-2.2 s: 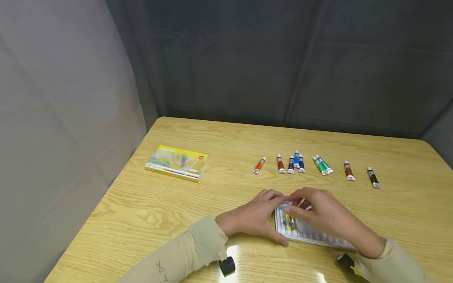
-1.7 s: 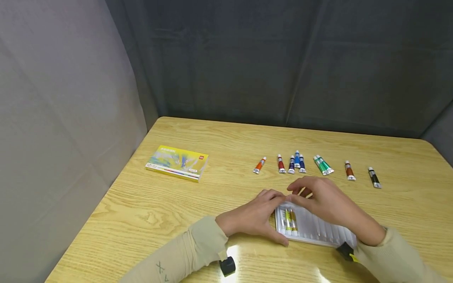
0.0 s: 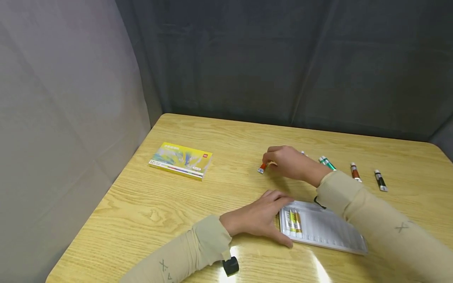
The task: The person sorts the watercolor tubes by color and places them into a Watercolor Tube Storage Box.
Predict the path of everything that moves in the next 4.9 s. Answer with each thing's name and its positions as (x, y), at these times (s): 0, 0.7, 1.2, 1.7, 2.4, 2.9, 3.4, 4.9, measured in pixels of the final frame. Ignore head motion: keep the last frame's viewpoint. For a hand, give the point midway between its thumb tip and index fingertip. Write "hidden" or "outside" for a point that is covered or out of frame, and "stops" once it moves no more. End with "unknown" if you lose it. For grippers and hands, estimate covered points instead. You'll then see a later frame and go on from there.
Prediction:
orange watercolor tube: (263, 167) (263, 166) (259, 164) (259, 165) (263, 164) (273, 167) (287, 176) (302, 212)
right hand: (273, 166) (267, 168) (262, 165) (264, 165) (265, 166) (271, 169) (287, 176) (305, 208)

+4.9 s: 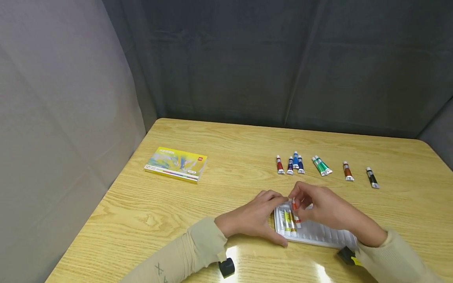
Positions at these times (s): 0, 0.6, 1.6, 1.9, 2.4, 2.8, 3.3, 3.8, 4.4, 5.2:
orange watercolor tube: (295, 211) (298, 217) (298, 220) stops
right hand: (298, 207) (301, 213) (301, 217) (300, 217) (299, 217) (299, 217) (298, 215) (298, 205) (299, 190) (296, 169)

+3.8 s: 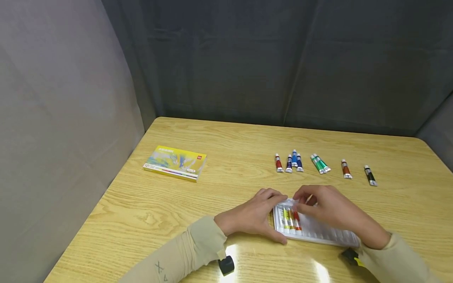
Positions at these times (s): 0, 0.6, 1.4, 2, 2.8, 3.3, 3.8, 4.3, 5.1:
dark red watercolor tube: (278, 163) (278, 163) (278, 163) (278, 163) (275, 164) (273, 163) (272, 161) (278, 161) (291, 170)
right hand: (297, 203) (298, 188) (295, 167) (288, 162) (280, 165) (277, 165) (274, 162) (279, 163) (289, 169)

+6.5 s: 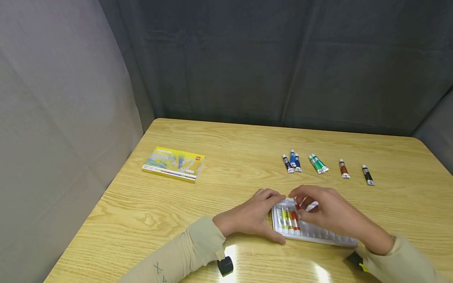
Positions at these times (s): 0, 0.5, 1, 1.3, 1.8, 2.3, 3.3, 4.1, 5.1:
dark red watercolor tube: (299, 209) (301, 216) (302, 218) stops
right hand: (299, 203) (301, 205) (303, 210) (304, 210) (304, 213) (302, 213) (310, 193) (297, 159) (286, 164)

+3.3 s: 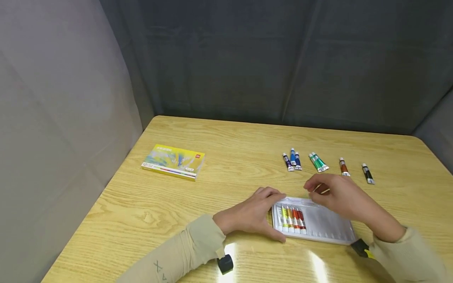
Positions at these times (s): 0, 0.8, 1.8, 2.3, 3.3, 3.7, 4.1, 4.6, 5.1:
dark purple watercolor tube: (287, 162) (287, 162) (283, 162) (280, 160) (290, 179) (293, 189) (302, 201) (308, 217) (309, 220)
right hand: (310, 191) (298, 158) (286, 162) (282, 163) (290, 180) (295, 187) (302, 194) (306, 206) (307, 211)

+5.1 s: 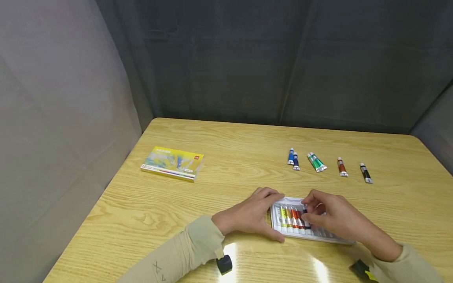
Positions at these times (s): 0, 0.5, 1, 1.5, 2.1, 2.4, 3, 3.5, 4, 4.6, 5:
right hand: (305, 210) (305, 212) (305, 212) (305, 213) (304, 207) (308, 195) (305, 173) (303, 158) (296, 156) (293, 159) (290, 158)

